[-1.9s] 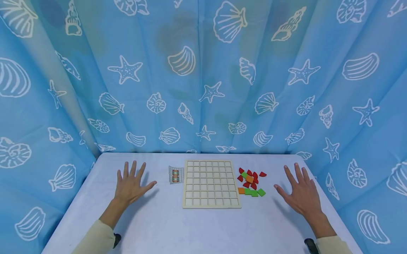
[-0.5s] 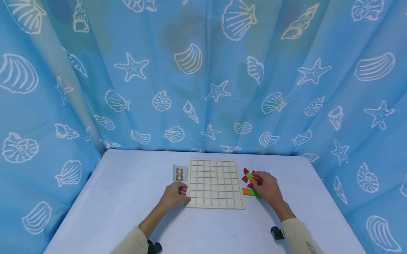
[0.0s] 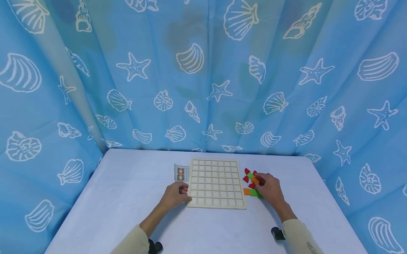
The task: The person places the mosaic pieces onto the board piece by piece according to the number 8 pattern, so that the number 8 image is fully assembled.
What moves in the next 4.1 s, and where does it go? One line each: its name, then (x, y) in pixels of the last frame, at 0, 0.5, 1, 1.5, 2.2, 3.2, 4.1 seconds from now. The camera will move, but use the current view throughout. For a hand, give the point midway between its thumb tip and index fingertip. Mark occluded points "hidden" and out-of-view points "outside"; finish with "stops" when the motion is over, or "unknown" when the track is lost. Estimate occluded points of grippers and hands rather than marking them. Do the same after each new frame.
orange square tile: (256, 181) (252, 178) (225, 172) (214, 168) stops
right hand: (256, 177) (251, 174) (225, 170) (215, 165) (214, 166) (256, 164) (266, 172)

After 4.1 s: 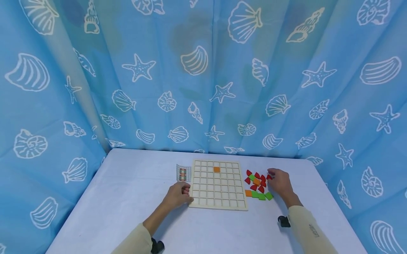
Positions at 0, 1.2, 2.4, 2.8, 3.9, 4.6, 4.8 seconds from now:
red quarter-circle tile: (269, 177) (252, 168) (224, 169) stops
right hand: (267, 174) (250, 166) (223, 165) (224, 166) (253, 173) stops

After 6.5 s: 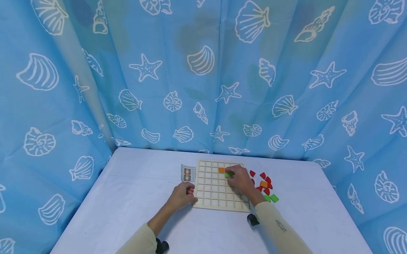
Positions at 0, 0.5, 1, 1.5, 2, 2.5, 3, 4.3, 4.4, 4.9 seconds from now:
right hand: (228, 172) (228, 173) (236, 168) (259, 170) (267, 176) (262, 173) (260, 173) stops

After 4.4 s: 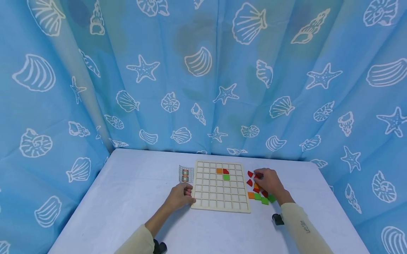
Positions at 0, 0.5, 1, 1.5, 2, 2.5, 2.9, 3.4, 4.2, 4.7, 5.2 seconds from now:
red quarter-circle tile: (258, 175) (259, 174) (259, 173) (244, 171) (230, 180) (227, 183) stops
right hand: (255, 175) (256, 174) (255, 172) (242, 169) (228, 177) (225, 180) (226, 178) (228, 177) (256, 182) (255, 183) (252, 183)

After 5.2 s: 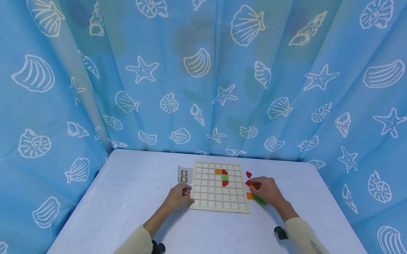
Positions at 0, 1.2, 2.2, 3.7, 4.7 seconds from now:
orange square tile: (253, 186) (219, 183) stops
red quarter-circle tile: (249, 174) (249, 174) (249, 174) (249, 174) (217, 180)
right hand: (250, 183) (218, 180) (223, 176) (248, 172) (217, 177)

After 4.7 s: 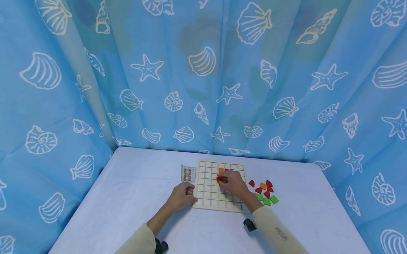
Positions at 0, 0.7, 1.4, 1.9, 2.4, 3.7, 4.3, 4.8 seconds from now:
green square tile: (274, 200) (274, 200) (274, 200) (274, 200) hidden (275, 198) (266, 191) (240, 179)
right hand: (220, 177) (214, 179) (216, 176) (240, 176) (263, 184) (271, 194) (265, 187) (239, 175)

